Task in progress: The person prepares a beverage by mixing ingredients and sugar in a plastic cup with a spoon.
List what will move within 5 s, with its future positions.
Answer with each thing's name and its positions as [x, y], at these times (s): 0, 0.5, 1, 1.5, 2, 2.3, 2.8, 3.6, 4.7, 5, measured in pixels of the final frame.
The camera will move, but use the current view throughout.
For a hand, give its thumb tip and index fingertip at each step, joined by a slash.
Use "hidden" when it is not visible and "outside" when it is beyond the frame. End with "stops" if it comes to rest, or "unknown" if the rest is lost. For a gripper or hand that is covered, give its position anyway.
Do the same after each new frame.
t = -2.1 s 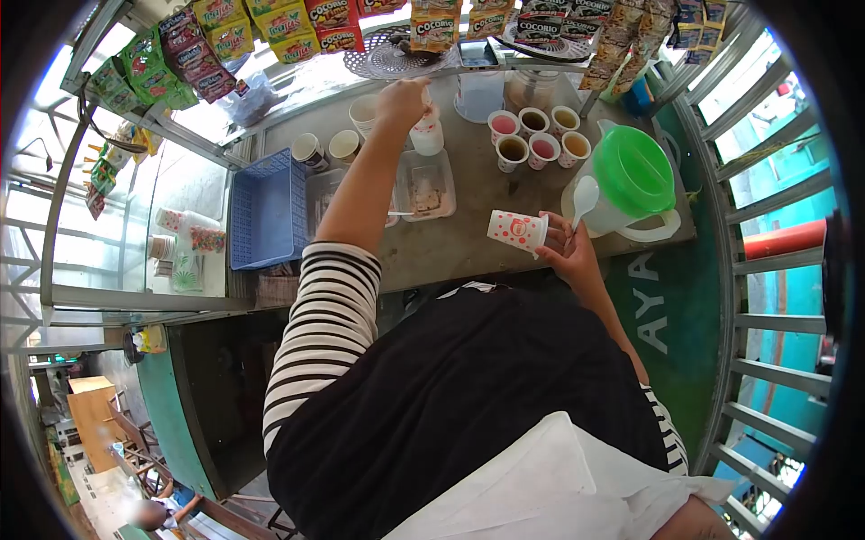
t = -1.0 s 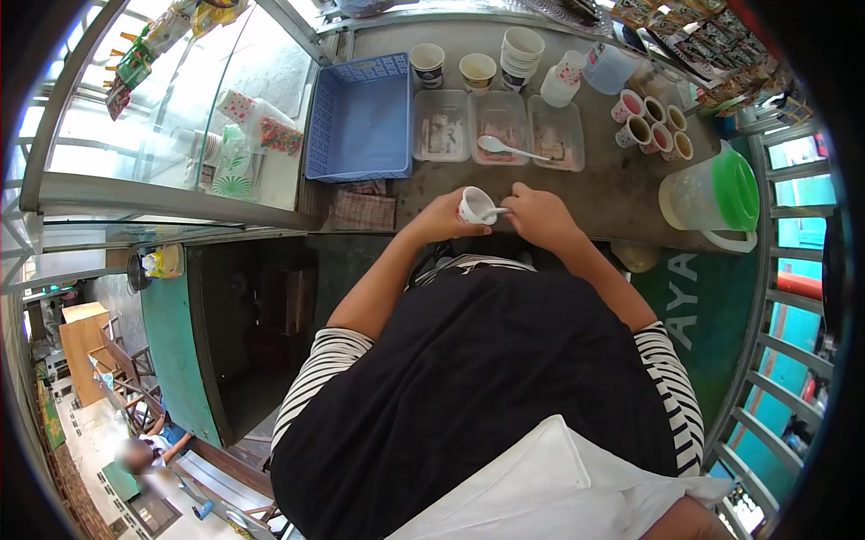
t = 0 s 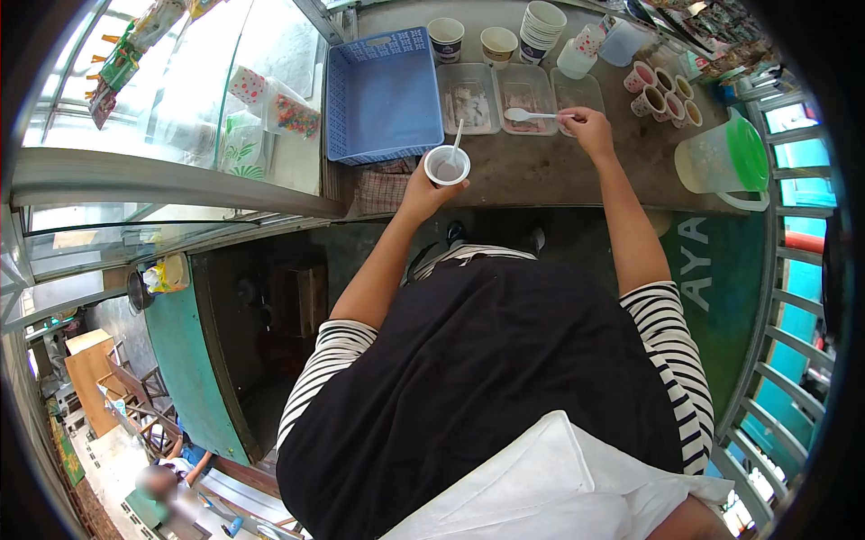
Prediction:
white plastic cup with red dots: [447, 166] [446, 169] [450, 166] [500, 171] [550, 163] [552, 159] [557, 124] [589, 83] [544, 110] [541, 108]
white plastic spoon: [456, 143] [456, 147] [464, 144] [513, 151] [563, 146] [561, 140] [557, 99] [603, 67] [553, 91] [544, 83]
white plastic spoon: [535, 116] [586, 92] [608, 119] [604, 124] [575, 117] [569, 110] [588, 96] [658, 74] [579, 118] [596, 98]
left hand: [467, 184]/[451, 155] [466, 190]/[450, 160] [468, 187]/[454, 156] [517, 194]/[504, 160] [562, 186]/[551, 144] [569, 182]/[555, 150] [582, 140]/[550, 117] [616, 98]/[576, 60] [575, 118]/[542, 101] [569, 114]/[537, 101]
right hand: [557, 115]/[559, 109] [608, 88]/[600, 84] [624, 104]/[619, 106] [620, 108]/[615, 108] [598, 99]/[592, 100] [591, 91]/[584, 92] [624, 82]/[613, 83] [697, 84]/[686, 77] [604, 107]/[597, 109] [626, 94]/[618, 93]

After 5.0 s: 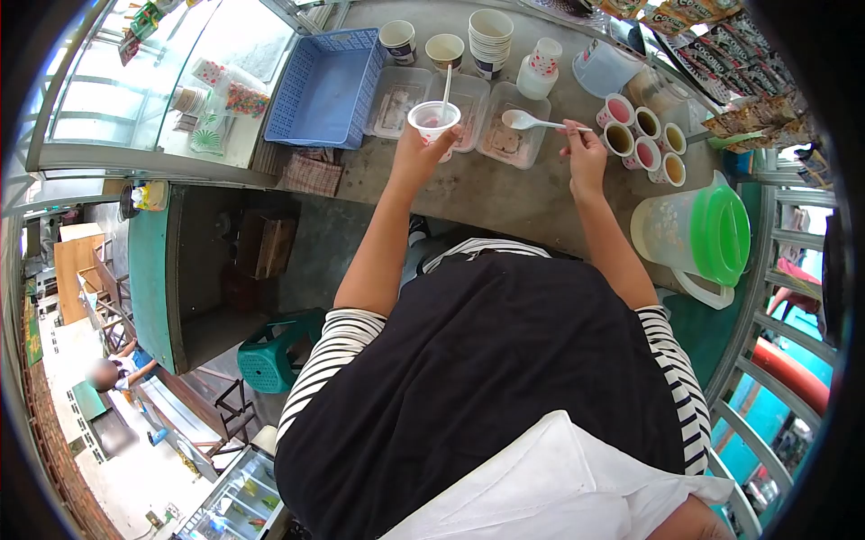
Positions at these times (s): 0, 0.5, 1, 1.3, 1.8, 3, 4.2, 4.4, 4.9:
white plastic cup with red dots: [434, 123] [471, 127] [472, 123] [483, 172] [503, 201] [565, 215] stops
white plastic spoon: [445, 97] [475, 100] [473, 96] [479, 143] [506, 177] [562, 198] stops
white plastic spoon: [539, 123] [551, 101] [528, 139] stops
clear pitcher with green lid: [692, 232] [692, 232] [692, 232] [692, 232] [700, 230] [647, 239] stops
left hand: [459, 132]/[440, 115] [491, 150]/[466, 108] [497, 148]/[460, 99] [505, 198]/[489, 153] [516, 231]/[512, 191] [575, 233]/[565, 201] stops
right hand: [568, 123]/[562, 121] [584, 121]/[576, 109] [566, 170]/[573, 156] [667, 255]/[685, 254] [747, 292]/[737, 252] [662, 243]/[663, 211] [651, 234]/[649, 201] [653, 235]/[649, 202] [669, 233]/[665, 200]

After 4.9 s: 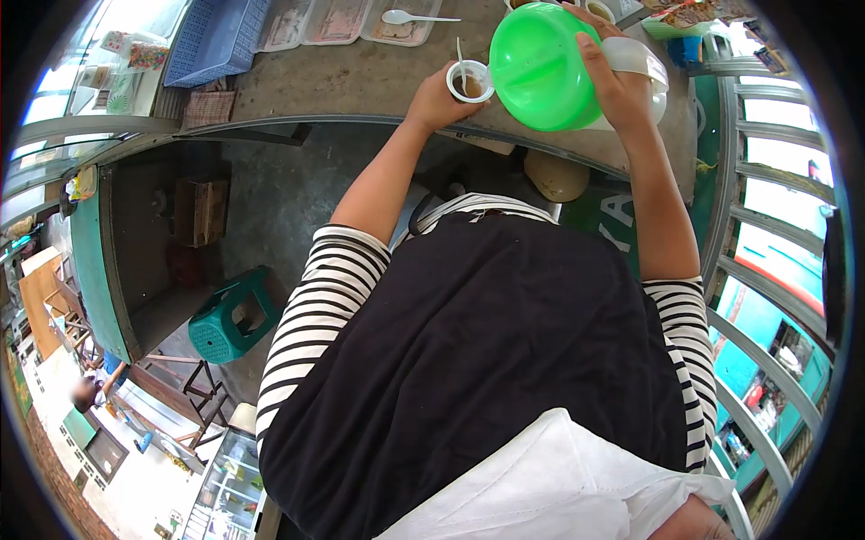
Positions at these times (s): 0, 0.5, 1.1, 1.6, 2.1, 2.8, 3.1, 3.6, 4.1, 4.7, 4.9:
white plastic cup with red dots: [469, 82] [474, 79] [443, 39] [395, 9] [312, 16] [282, 11] [289, 10] [324, 17] [332, 30] [323, 35] [321, 34]
white plastic spoon: [461, 63] [461, 64] [419, 34] outside outside outside outside outside [282, 8] [298, 10] [311, 9]
clear pitcher with green lid: [566, 70] [603, 81] [601, 68] stops
left hand: [487, 103]/[472, 72] [479, 100]/[469, 66] [476, 56]/[439, 21] [425, 37]/outside [345, 41]/outside [317, 27]/outside [322, 28]/outside [346, 42]/outside [349, 48]/outside [346, 62]/[350, 1] [342, 66]/[347, 5]
right hand: [581, 36]/[566, 8] [670, 58]/[648, 35] [638, 116]/[630, 103] outside outside outside outside outside [297, 1]/outside outside outside

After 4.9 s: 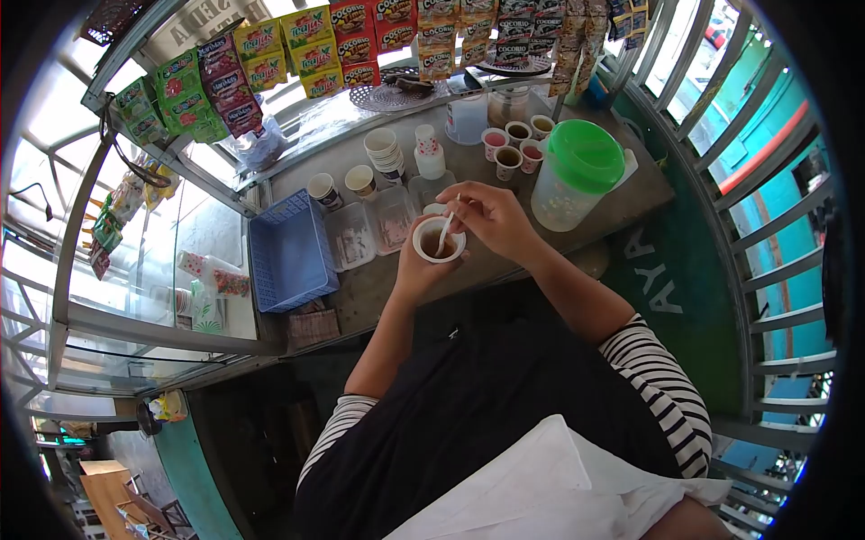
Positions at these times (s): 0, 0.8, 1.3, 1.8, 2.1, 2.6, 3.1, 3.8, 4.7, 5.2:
white plastic cup with red dots: [439, 242] [462, 249] [456, 247] [448, 244] [449, 245] [453, 250] [458, 250] [454, 246] [497, 244] [540, 216]
white plastic spoon: [446, 227] [467, 247] [467, 240] [464, 244] [452, 240] [454, 249] [464, 239] [466, 240] [517, 211] [542, 197]
left hand: [467, 259]/[443, 216] [492, 267]/[472, 222] [483, 266]/[462, 224] [478, 264]/[453, 221] [477, 262]/[452, 219] [480, 269]/[458, 225] [486, 267]/[463, 224] [484, 265]/[460, 220] [524, 255]/[507, 221] [566, 231]/[543, 188]
right hand: [454, 205]/[442, 200] [475, 235]/[453, 227] [475, 227]/[460, 220] [475, 221]/[463, 222] [470, 225]/[454, 223] [461, 229]/[448, 228] [476, 217]/[462, 216] [474, 226]/[464, 227] [482, 224]/[465, 220] [529, 177]/[510, 160]

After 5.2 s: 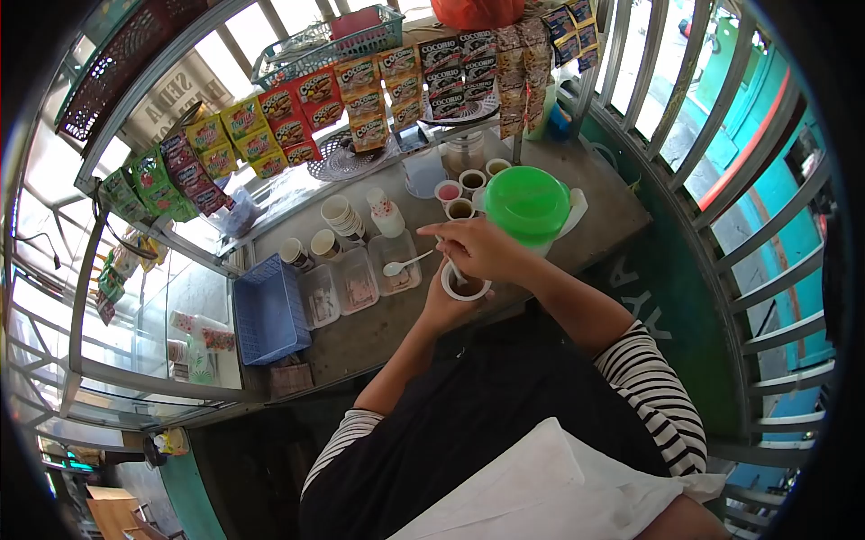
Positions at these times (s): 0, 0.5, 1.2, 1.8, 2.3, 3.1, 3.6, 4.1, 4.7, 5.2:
white plastic cup with red dots: [465, 282] [480, 261] [481, 255] [481, 250] [491, 231] [488, 219] [478, 228] [421, 241] [363, 252] [353, 260]
white plastic spoon: [454, 269] [503, 249] [503, 242] [503, 236] [503, 227] [503, 207] [481, 215] [412, 229] [349, 251] [329, 259]
left hand: [492, 294]/[469, 252] [508, 276]/[485, 240] [519, 274]/[503, 243] [512, 254]/[479, 229] [527, 239]/[501, 208] [520, 229]/[487, 193] [510, 242]/[480, 205] [454, 258]/[427, 221] [390, 265]/[371, 228] [377, 276]/[362, 236]
right hand: [441, 250]/[420, 236] [510, 234]/[507, 233] [499, 276]/[503, 265] [499, 221]/[513, 221] [511, 234]/[513, 225] [493, 191]/[492, 188] [473, 202]/[471, 200] [403, 208]/[403, 214] [346, 234]/[339, 235] [331, 238]/[321, 243]

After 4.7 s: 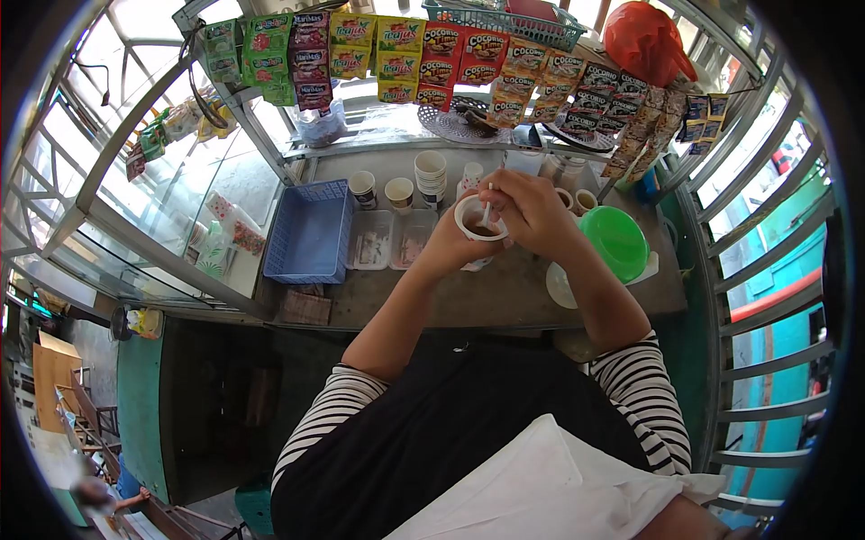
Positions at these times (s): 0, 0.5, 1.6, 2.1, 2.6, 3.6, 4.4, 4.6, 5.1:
white plastic cup with red dots: [481, 219] [466, 221] [486, 225] [526, 229] [555, 245] [559, 250] [520, 226] [499, 219] [471, 215]
white plastic spoon: [487, 212] [461, 210] [487, 212] [538, 218] [572, 239] [582, 237] [538, 220] [519, 208] [478, 209]
left hand: [507, 244]/[496, 200] [488, 248]/[483, 203] [511, 252]/[496, 207] [553, 257]/[535, 210] [582, 273]/[563, 230] [588, 273]/[566, 229] [547, 251]/[526, 205] [529, 244]/[507, 198] [499, 239]/[478, 194]
right hand: [492, 194]/[485, 192] [473, 191]/[461, 190] [490, 189]/[485, 192] [544, 197]/[537, 197] [579, 218]/[571, 219] [591, 208]/[581, 218] [545, 197]/[538, 203] [529, 183]/[522, 189] [490, 186]/[483, 192]

